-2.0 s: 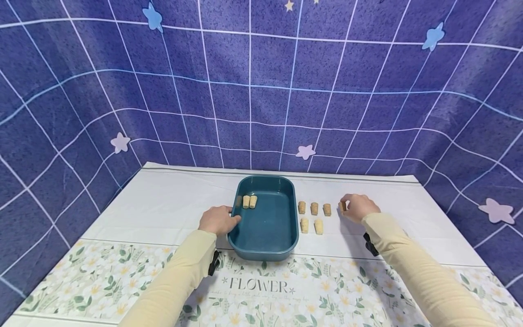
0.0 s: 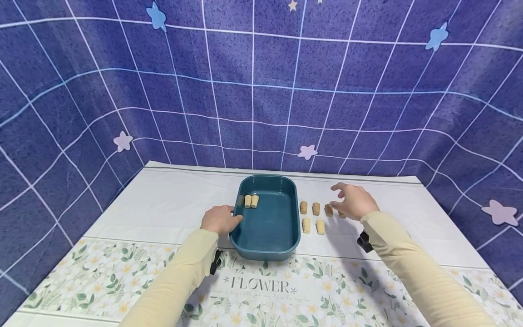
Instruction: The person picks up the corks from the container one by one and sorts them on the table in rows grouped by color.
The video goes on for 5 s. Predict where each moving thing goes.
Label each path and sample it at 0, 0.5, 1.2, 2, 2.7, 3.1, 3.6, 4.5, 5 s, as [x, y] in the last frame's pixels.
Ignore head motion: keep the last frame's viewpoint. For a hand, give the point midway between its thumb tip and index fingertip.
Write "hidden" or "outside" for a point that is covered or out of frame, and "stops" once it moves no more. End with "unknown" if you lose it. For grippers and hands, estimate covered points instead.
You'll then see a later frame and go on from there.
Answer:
right hand: [326, 196] [306, 187] [274, 182] [254, 190] [251, 200] [250, 203] [249, 205] [249, 198] [254, 193]

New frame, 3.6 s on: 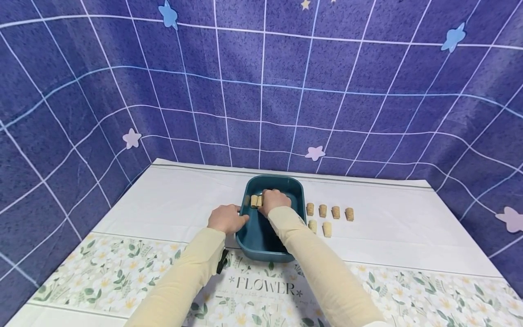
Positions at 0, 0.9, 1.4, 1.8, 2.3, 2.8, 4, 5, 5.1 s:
light beige cork: [260, 201] [262, 195] [267, 192] [273, 191] [284, 190] [299, 194] [342, 214] [341, 229] [341, 230]
right hand: [255, 205] [256, 198] [261, 194] [268, 193] [278, 192] [295, 195] [336, 217] [337, 232] [337, 232]

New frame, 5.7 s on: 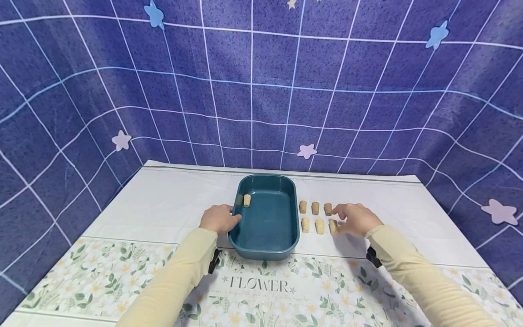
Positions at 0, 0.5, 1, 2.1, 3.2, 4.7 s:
right hand: [329, 224] [321, 208] [300, 200] [260, 190] [240, 198] [243, 211]

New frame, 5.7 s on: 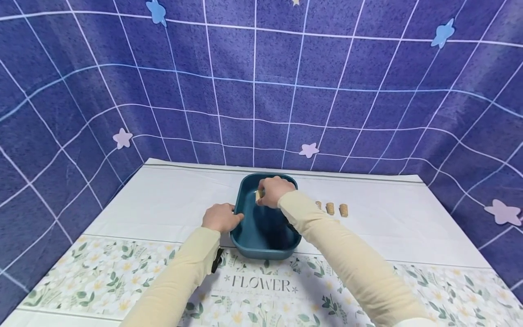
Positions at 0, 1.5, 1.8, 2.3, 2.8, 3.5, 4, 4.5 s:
light beige cork: [258, 194] [303, 193] [316, 196] [340, 205] [350, 216] [349, 225] stops
right hand: [252, 197] [297, 194] [312, 198] [334, 207] [346, 219] [346, 228] stops

